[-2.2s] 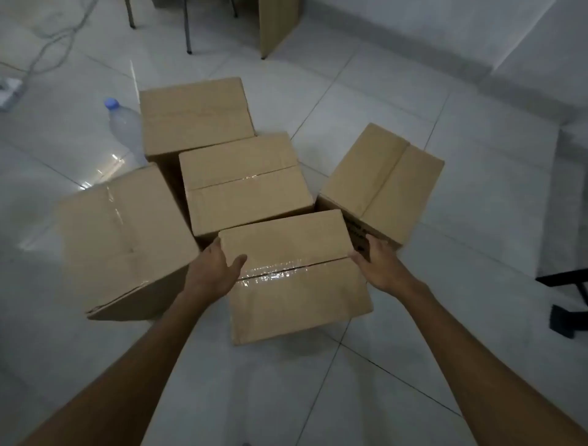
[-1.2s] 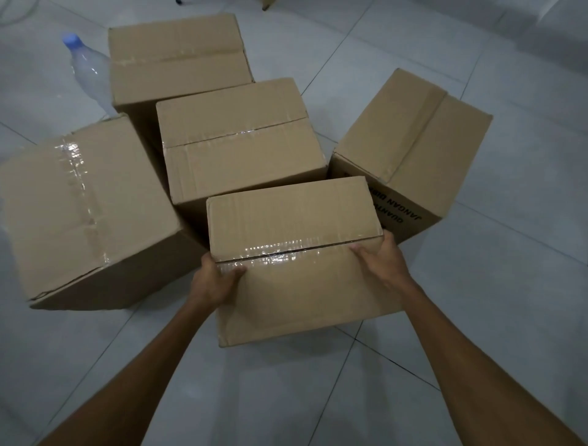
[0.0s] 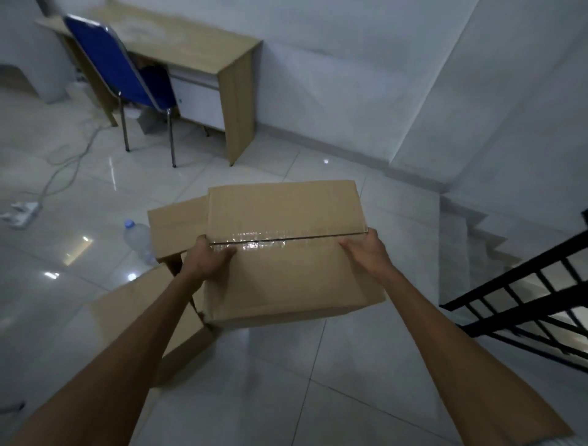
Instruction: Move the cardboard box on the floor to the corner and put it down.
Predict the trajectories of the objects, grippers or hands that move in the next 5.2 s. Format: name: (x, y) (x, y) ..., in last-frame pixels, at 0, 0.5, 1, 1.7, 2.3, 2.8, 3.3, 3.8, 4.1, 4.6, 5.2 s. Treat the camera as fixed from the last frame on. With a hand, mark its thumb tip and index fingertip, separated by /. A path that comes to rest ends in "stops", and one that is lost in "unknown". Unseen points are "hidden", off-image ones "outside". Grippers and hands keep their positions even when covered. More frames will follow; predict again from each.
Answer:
cardboard box with dark taped seam: (289, 250) (364, 169) (408, 128) (412, 72) (408, 50) (370, 39) (339, 38) (318, 36) (305, 38) (295, 64) (290, 107)
left hand: (237, 243)/(216, 239) (309, 151)/(294, 152) (362, 112)/(346, 111) (384, 71)/(366, 67) (381, 54)/(361, 55) (349, 40)/(330, 45) (318, 41)/(304, 45) (298, 37)/(286, 42) (287, 38)/(277, 43) (279, 63)/(270, 68) (277, 107)/(275, 107)
right hand: (339, 237)/(359, 229) (413, 164)/(425, 164) (450, 125)/(459, 127) (438, 74)/(447, 77) (430, 48)/(436, 50) (390, 40)/(397, 43) (359, 38)/(365, 40) (337, 41)/(344, 44) (327, 44)/(335, 48) (315, 71)/(324, 75) (306, 118)/(312, 121)

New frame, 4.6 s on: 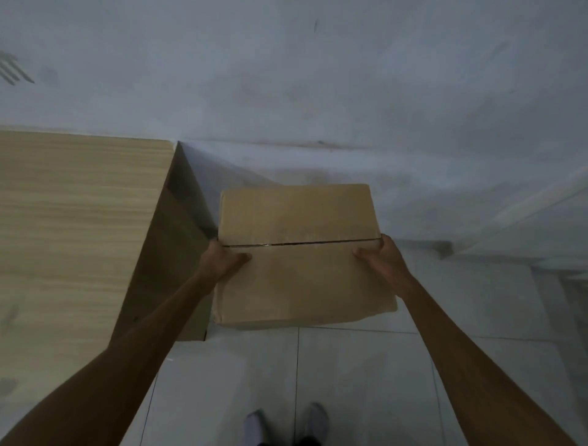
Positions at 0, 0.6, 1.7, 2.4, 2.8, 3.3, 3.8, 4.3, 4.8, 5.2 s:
cardboard box with dark taped seam: (301, 254) (290, 262) (287, 260) (273, 258) (272, 255) (271, 255) (274, 261) stops
left hand: (251, 252)/(228, 244) (260, 264)/(253, 253) (279, 287)/(266, 258) (268, 290)/(255, 258) (265, 285)/(253, 253) (265, 287)/(252, 259) (272, 282)/(257, 254) (294, 267)/(269, 223) (328, 307)/(284, 242) (320, 363)/(273, 297)
right hand: (353, 248)/(370, 235) (323, 266)/(332, 260) (309, 277)/(326, 258) (289, 279)/(310, 257) (288, 273)/(307, 254) (288, 274)/(308, 255) (299, 274)/(315, 259) (313, 266)/(331, 239) (355, 293)/(373, 250) (357, 331)/(373, 278)

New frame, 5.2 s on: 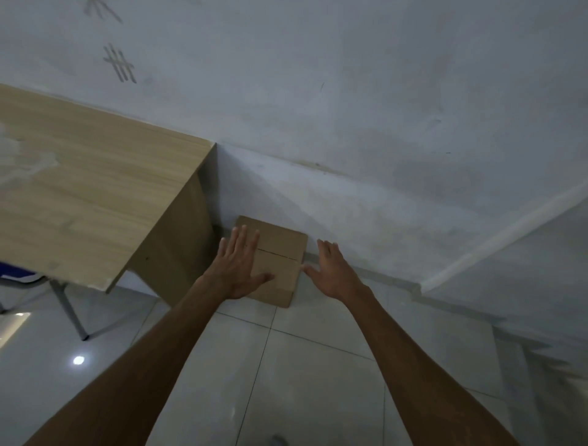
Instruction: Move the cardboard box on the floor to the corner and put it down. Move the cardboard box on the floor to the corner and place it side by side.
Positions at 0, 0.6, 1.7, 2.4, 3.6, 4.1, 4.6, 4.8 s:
left hand: (274, 272)/(255, 228) (265, 312)/(247, 265) (379, 427)/(363, 363) outside outside outside outside outside
right hand: (303, 264)/(323, 239) (302, 298)/(323, 271) (413, 424)/(435, 395) outside outside outside outside outside

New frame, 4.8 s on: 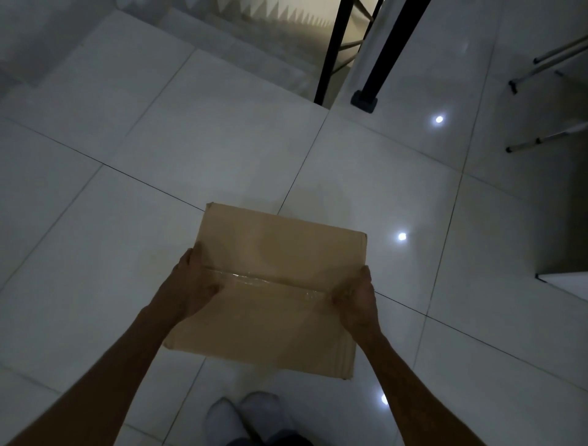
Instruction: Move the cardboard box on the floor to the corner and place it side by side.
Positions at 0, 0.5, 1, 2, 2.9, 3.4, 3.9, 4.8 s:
cardboard box with brown tape: (273, 288) (273, 268) (265, 262) (161, 212) outside outside outside outside
left hand: (222, 286)/(196, 243) (215, 283)/(191, 233) (208, 268)/(184, 239) (58, 231)/(28, 215) outside outside outside outside
right hand: (330, 290)/(355, 272) (328, 257)/(360, 230) (322, 252)/(350, 237) (253, 182)/(293, 165) outside outside outside outside

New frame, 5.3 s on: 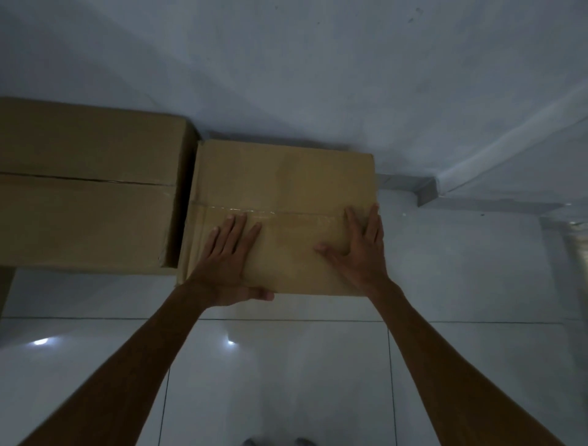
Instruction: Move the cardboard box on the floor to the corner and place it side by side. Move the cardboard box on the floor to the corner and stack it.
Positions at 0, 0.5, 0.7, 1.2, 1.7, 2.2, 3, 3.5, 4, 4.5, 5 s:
cardboard box with brown tape: (282, 218) (274, 203) (272, 201) (271, 199) (275, 197) (279, 196) stops
left hand: (276, 297)/(255, 223) (264, 274)/(244, 198) (263, 270)/(244, 194) (229, 281)/(228, 207) (162, 256)/(209, 215) (166, 257)/(210, 212) (206, 315)/(173, 246) outside outside unknown
right hand: (316, 245)/(351, 206) (304, 224)/(335, 186) (303, 220)/(335, 183) (301, 230)/(334, 200) (277, 260)/(318, 207) (276, 258)/(318, 204) (299, 294)/(338, 224) outside/(367, 389) outside unknown

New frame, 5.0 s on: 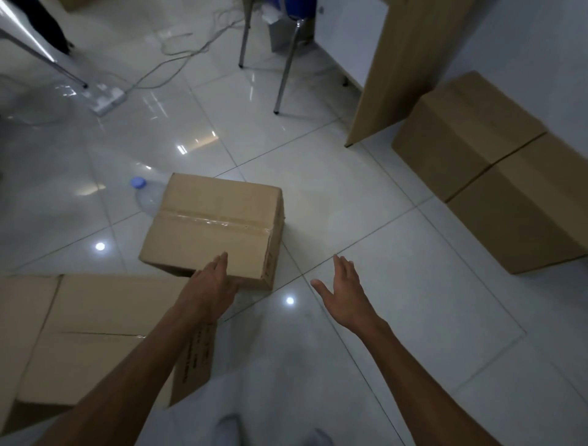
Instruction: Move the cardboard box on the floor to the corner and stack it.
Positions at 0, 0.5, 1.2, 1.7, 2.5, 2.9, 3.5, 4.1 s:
cardboard box with creased taped top: (216, 230) (216, 230) (223, 229) (227, 228) (376, 168) (485, 119) (551, 45) (559, 38)
left hand: (239, 278)/(223, 249) (172, 240)/(166, 230) (171, 222)/(159, 216) (173, 220)/(158, 215) (326, 135)/(300, 131) (435, 68)/(408, 71) (508, 9)/(480, 8) (522, 17)/(502, 14)
right hand: (313, 278)/(338, 253) (254, 247)/(280, 232) (247, 230)/(273, 226) (255, 229)/(280, 224) (439, 170)/(465, 181) (570, 125)/outside outside outside

